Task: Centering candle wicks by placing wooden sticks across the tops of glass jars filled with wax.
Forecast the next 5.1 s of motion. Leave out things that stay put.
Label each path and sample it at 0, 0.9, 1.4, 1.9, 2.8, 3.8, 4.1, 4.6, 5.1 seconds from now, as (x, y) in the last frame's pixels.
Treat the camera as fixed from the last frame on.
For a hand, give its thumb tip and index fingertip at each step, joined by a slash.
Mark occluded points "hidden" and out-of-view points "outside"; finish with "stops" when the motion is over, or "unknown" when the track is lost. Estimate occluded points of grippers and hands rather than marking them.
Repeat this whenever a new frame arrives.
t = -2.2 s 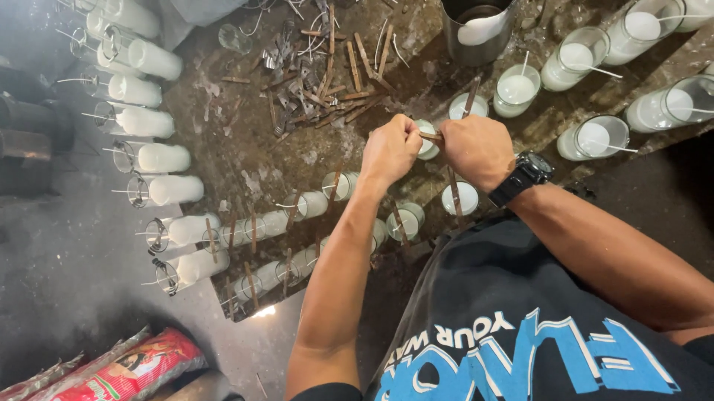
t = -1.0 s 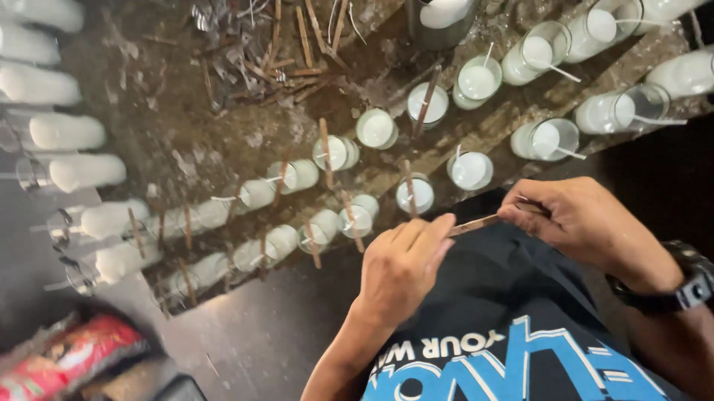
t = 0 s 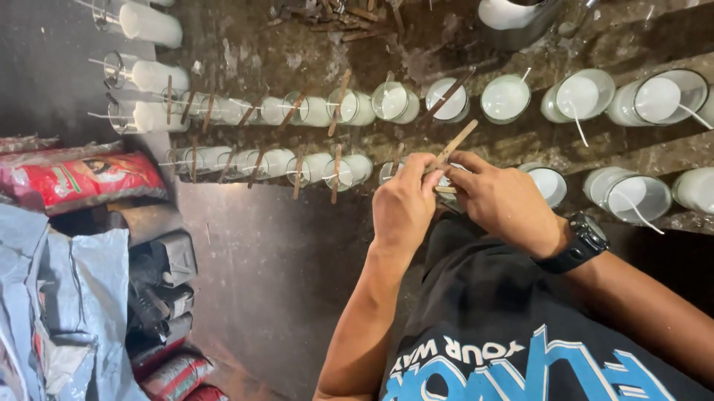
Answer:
flat wooden stick: (451, 147) (456, 149) (456, 148) (454, 149) (451, 152) (447, 190) (450, 186) (452, 182) (459, 171)
left hand: (441, 175)/(434, 164) (443, 178)/(436, 163) (444, 179)/(436, 164) (443, 179)/(435, 164) (441, 182)/(433, 171) (440, 207)/(437, 193) (437, 209)/(444, 188) (448, 210)/(447, 188) (447, 211)/(444, 189)
right hand: (461, 190)/(453, 180) (463, 192)/(456, 178) (466, 192)/(457, 174) (466, 196)/(455, 175) (466, 200)/(455, 177) (452, 183)/(463, 178) (449, 182)/(457, 178) (465, 173)/(460, 170) (585, 125)/(541, 130)

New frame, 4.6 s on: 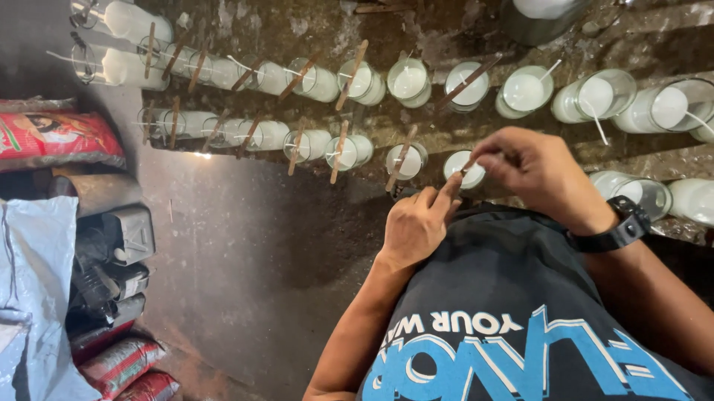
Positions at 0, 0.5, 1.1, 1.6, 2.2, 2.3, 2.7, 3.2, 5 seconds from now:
flat wooden stick: (465, 168) (472, 158) (482, 161) (482, 161) (482, 161) (482, 161) (482, 161) (482, 161) hidden
flat wooden stick: hidden (609, 186) (564, 202) (576, 224) (564, 205) (563, 203) (558, 203) (549, 175) (541, 187)
dark brown wooden stick: hidden (648, 133) (668, 157) (685, 191) hidden hidden hidden hidden hidden
left hand: (454, 198)/(457, 175) (455, 198)/(455, 175) (569, 216)/(563, 196) (561, 234)/(566, 242) (549, 229)/(545, 229) (550, 228)/(546, 229) (546, 226)/(542, 228) (536, 201)/(527, 202) (526, 93)/(520, 82)
right hand: (483, 159)/(477, 157) (621, 118)/(570, 120) (607, 162)/(581, 150) (626, 197)/(594, 181) (665, 207)/(645, 180) (670, 208)/(648, 188) (631, 243)/(600, 235) (599, 259)/(573, 245) unknown

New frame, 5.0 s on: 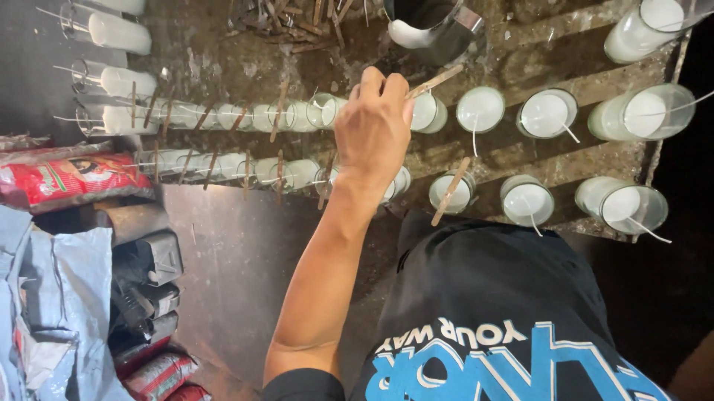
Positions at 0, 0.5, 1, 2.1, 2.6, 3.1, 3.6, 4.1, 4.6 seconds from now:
flat wooden stick: (433, 82) (436, 80) (435, 76) (415, 82) (417, 80) (415, 81) (415, 85) (414, 100) (407, 99)
left hand: (411, 107)/(398, 99) (417, 107)/(401, 100) (413, 104)/(402, 103) (406, 106)/(392, 110) (406, 110)/(392, 109) (407, 108)/(395, 108) (397, 112)/(398, 112) (399, 119)/(404, 114) (396, 121)/(403, 121)

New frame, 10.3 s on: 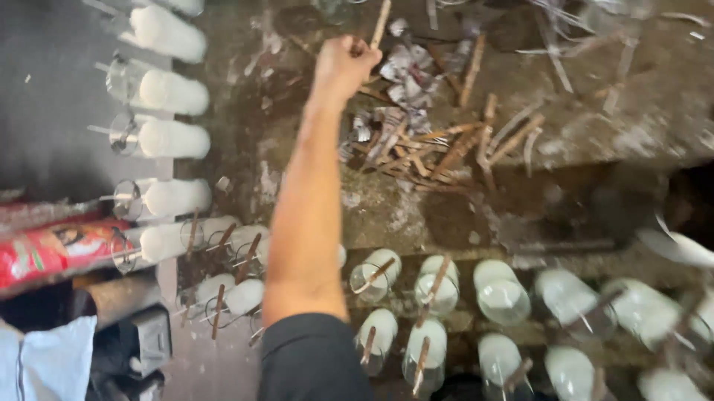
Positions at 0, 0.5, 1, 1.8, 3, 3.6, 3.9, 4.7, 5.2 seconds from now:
flat wooden stick: (380, 25) hidden hidden outside outside outside outside outside outside
left hand: (379, 54)/(363, 62) outside outside outside outside outside outside outside outside

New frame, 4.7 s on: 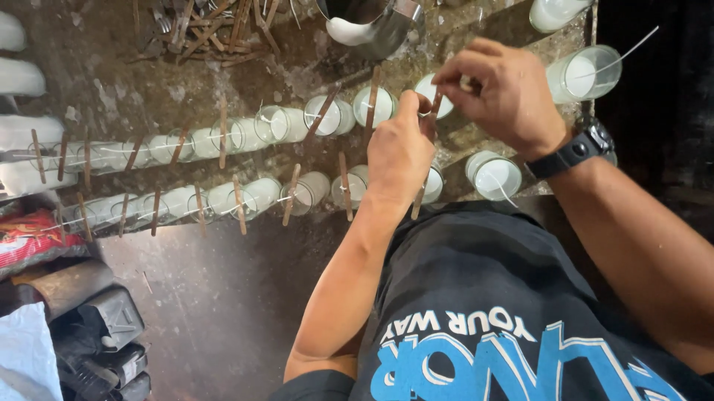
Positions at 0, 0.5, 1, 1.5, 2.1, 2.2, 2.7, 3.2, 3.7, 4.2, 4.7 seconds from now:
flat wooden stick: (435, 105) (435, 97) (435, 95) (434, 92) (445, 80) (452, 64) hidden hidden hidden hidden hidden
dark brown wooden stick: hidden hidden hidden hidden (649, 20) (666, 27) (631, 5) outside outside outside outside
left hand: (429, 120)/(423, 114) (420, 121)/(419, 112) (418, 129)/(424, 102) (420, 131)/(427, 99) (442, 114)/(439, 87) (474, 105)/(470, 81) (562, 46)/(564, 26) outside outside outside outside
right hand: (439, 82)/(441, 81) (444, 72)/(441, 73) (440, 77)/(440, 78) (441, 73)/(440, 75) outside/(544, 13) outside/(559, 10) outside outside outside outside outside

